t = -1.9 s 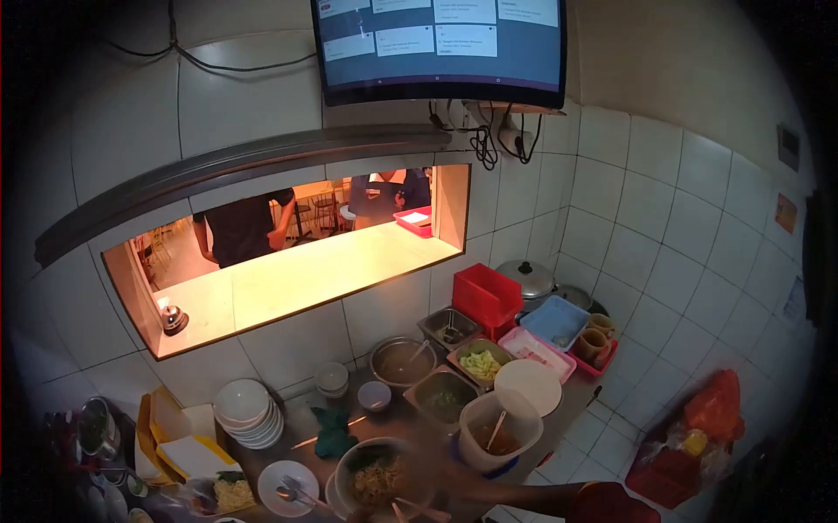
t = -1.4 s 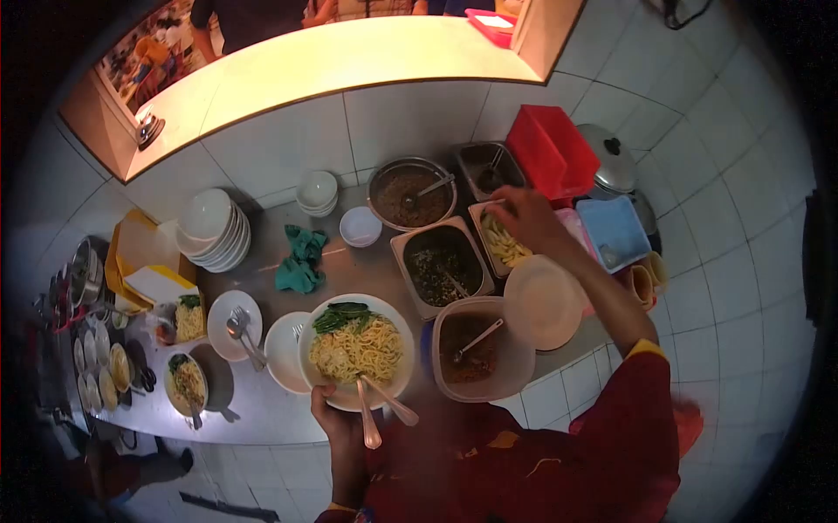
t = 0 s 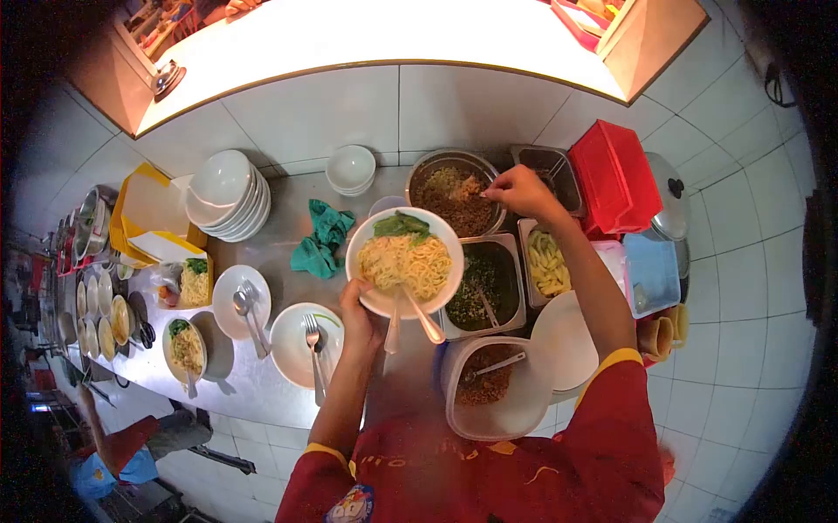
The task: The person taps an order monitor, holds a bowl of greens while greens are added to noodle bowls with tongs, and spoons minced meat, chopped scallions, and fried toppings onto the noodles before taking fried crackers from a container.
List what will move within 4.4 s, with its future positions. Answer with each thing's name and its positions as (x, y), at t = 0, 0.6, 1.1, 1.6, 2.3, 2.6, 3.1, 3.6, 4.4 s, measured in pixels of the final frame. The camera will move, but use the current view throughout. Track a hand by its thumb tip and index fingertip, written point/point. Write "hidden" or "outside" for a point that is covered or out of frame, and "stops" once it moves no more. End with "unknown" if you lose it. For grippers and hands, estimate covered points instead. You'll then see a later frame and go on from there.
white bowl of noodles with greens and cutlery: (405, 261) (415, 253) (404, 267) (402, 266) (414, 266) (409, 274) (403, 279) (418, 264) (399, 318)
metal minced meat serving spoon: (477, 191) (431, 250) (461, 184) (463, 209) (432, 259) (458, 200) (462, 212) (450, 243) (445, 216)
left hand: (363, 283)/(373, 274) (375, 270)/(391, 254) (363, 285)/(369, 278) (363, 286)/(367, 283) (367, 282)/(378, 270) (366, 289)/(373, 285) (362, 294)/(367, 295) (373, 274)/(383, 275) (354, 335)/(363, 325)
right hand: (486, 196)/(491, 197) (462, 264)/(453, 256) (474, 197)/(478, 194) (483, 208)/(482, 208) (466, 271)/(459, 261) (480, 211)/(484, 208) (476, 214)/(478, 210) (480, 263)/(475, 256) (485, 296)/(490, 281)

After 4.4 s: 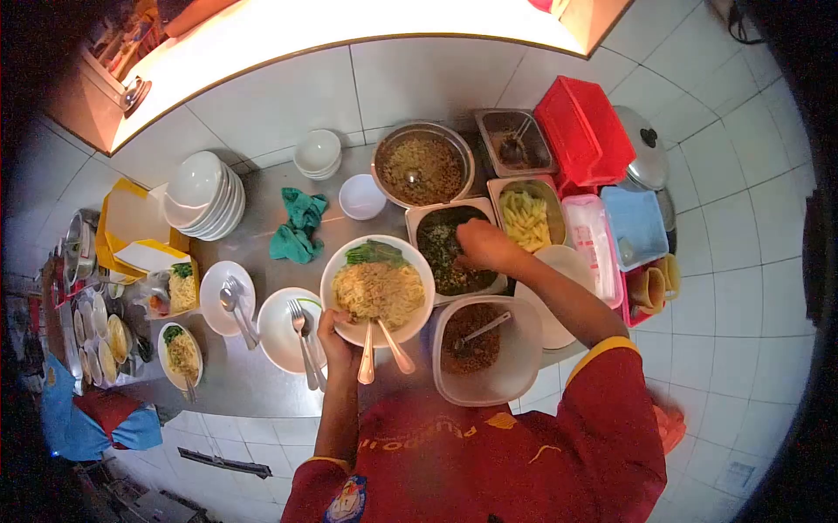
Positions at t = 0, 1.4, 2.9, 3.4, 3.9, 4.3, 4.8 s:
white bowl of noodles with greens and cutlery: (377, 290) (374, 374) (346, 394) (382, 396) (375, 355) stops
metal scallion serving spoon: (463, 258) (446, 251) (446, 251) (446, 251) hidden hidden hidden
metal fried topping serving spoon: (482, 329) (485, 346) hidden (486, 348) hidden hidden hidden
left hand: (335, 312)/(343, 301) (331, 397)/(336, 371) (314, 421)/(317, 393) (318, 428)/(336, 415) (251, 378)/(255, 371) (224, 376)/(224, 384) (241, 426)/(232, 424)
right hand: (462, 259)/(466, 244) (503, 351)/(500, 347) (432, 405)/(431, 385) (428, 406)/(421, 402) (413, 392)/(404, 382) (386, 452)/(390, 452) (275, 426)/(280, 423)

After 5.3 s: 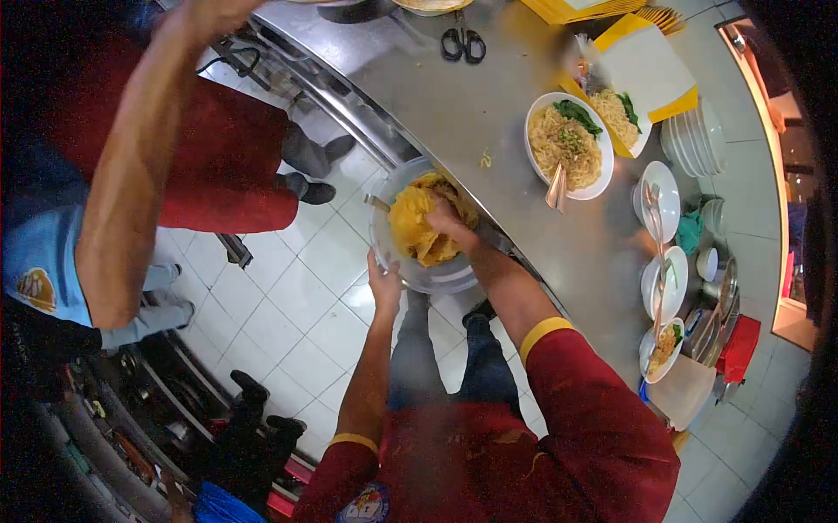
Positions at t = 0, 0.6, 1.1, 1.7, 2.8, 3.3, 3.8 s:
clear plastic container of fried crackers: (426, 225) (426, 224) (426, 224) (430, 222) (430, 218) (450, 214) hidden
yellow fried cracker: hidden hidden hidden (455, 235) (433, 226) (533, 311) (675, 387)
left hand: (395, 264)/(375, 244) (396, 262)/(377, 242) (394, 262)/(376, 242) (395, 260)/(378, 242) (400, 255)/(378, 237) (426, 227)/(408, 216) (437, 204)/(435, 200)
right hand: (421, 212)/(417, 197) (453, 209)/(456, 207) (461, 216)/(467, 209) (479, 232)/(485, 229) (449, 240)/(446, 232) (559, 323)/(548, 324) (674, 397)/(670, 398)

